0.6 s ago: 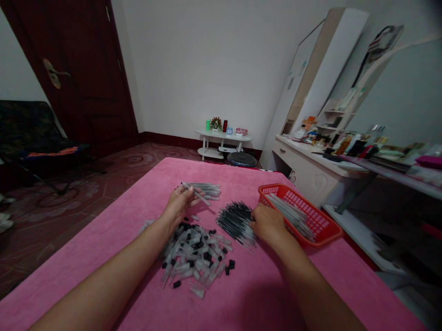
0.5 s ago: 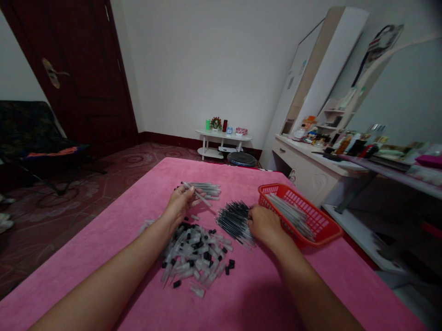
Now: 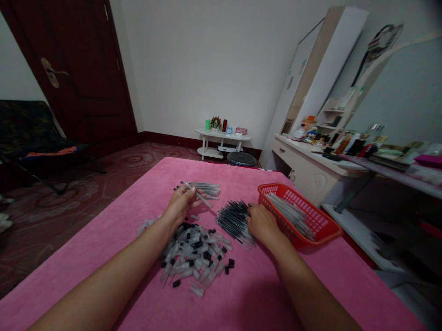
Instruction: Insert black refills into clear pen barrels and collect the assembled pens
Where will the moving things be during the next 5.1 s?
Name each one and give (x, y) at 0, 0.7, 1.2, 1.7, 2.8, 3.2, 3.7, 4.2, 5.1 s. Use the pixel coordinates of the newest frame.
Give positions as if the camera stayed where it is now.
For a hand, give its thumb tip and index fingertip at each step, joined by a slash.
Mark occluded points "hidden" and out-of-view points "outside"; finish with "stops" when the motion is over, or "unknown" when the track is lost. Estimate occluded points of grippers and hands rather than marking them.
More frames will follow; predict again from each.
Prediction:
clear pen barrel: (202, 198) (210, 200) (261, 187) hidden hidden hidden hidden hidden hidden
left hand: (196, 188)/(196, 188) (209, 193)/(206, 192) (212, 196)/(211, 194) (209, 195)/(208, 195) (209, 190)/(209, 182) (209, 189)/(207, 187) (198, 200)/(200, 193) (201, 211)/(206, 202) (200, 206)/(205, 204)
right hand: (249, 216)/(249, 216) (237, 209)/(239, 211) (269, 196)/(270, 197) (234, 219)/(228, 214) (231, 221)/(224, 216) (233, 221)/(224, 213) (234, 221)/(225, 211) (231, 223)/(223, 215) (238, 214)/(233, 211)

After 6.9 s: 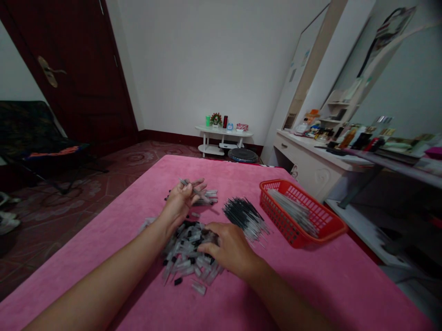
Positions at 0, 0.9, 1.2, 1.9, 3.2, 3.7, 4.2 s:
clear pen barrel: (196, 191) (210, 204) (211, 205) (210, 205) (204, 203) (209, 205) (205, 199)
left hand: (195, 183)/(191, 185) (207, 194)/(203, 193) (208, 195)/(205, 195) (210, 195)/(205, 195) (199, 188)/(194, 189) (207, 192)/(203, 193) (204, 190)/(200, 192)
right hand: (200, 247)/(203, 239) (222, 215)/(222, 220) (223, 214)/(221, 224) (223, 215)/(220, 227) (221, 234)/(222, 235) (226, 225)/(228, 231) (245, 214)/(247, 211)

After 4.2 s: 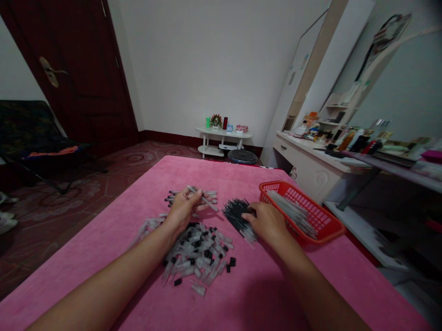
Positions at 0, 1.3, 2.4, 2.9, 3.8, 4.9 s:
clear pen barrel: hidden (209, 204) (195, 193) (209, 201) (211, 204) (213, 207)
left hand: (205, 191)/(200, 193) (199, 207)/(208, 204) (193, 184)/(192, 183) (204, 193)/(201, 193) (209, 196)/(206, 195) (211, 198)/(209, 196)
right hand: (244, 215)/(247, 212) (246, 209)/(243, 204) (218, 234)/(211, 229) (227, 211)/(223, 223) (226, 215)/(224, 226) (224, 221)/(225, 225)

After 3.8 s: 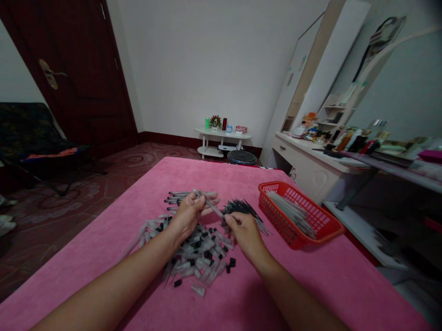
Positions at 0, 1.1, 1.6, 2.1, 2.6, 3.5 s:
clear pen barrel: (211, 205) (212, 208) (206, 202) (211, 206) (197, 193) (196, 192)
left hand: (209, 196)/(205, 196) (211, 199)/(208, 197) (201, 192)/(200, 194) (209, 197)/(207, 197) (191, 184)/(189, 186) (191, 184)/(189, 186)
right hand: (226, 216)/(224, 226) (224, 222)/(225, 226) (242, 218)/(245, 215) (226, 223)/(223, 219) (245, 225)/(242, 221) (248, 225)/(247, 221)

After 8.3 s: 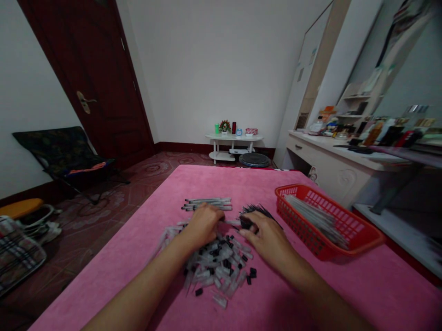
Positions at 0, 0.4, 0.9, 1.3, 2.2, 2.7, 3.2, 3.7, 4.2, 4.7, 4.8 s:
clear pen barrel: (230, 222) (234, 234) (206, 204) (217, 210) (224, 216) stops
left hand: (217, 223)/(223, 221) (236, 233)/(239, 229) (211, 205)/(212, 211) (214, 200)/(210, 200) (222, 207)/(217, 206) (222, 208)/(218, 206) (222, 207)/(217, 206) (222, 207)/(218, 206) (224, 209)/(219, 208) (221, 207)/(215, 207) (221, 207)/(215, 206)
right hand: (244, 229)/(241, 220) (239, 232)/(244, 244) (244, 236)/(243, 238) (233, 240)/(232, 242) (240, 225)/(240, 235) (239, 228)/(241, 232) (240, 226)/(241, 234) (239, 229)/(241, 231) (241, 232)/(242, 233) (241, 227)/(243, 229) (242, 223)/(242, 233)

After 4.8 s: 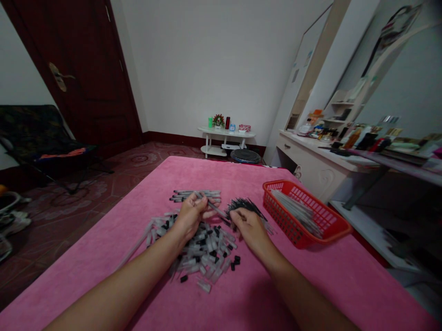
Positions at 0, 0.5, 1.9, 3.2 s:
clear pen barrel: (212, 207) (213, 207) (199, 196) hidden
left hand: (211, 198)/(205, 197) (211, 198)/(206, 198) (196, 188)/(193, 189) (199, 206)/(208, 203)
right hand: (230, 213)/(230, 223) (229, 220)/(229, 223) (254, 220)/(256, 219) (253, 203)/(250, 202)

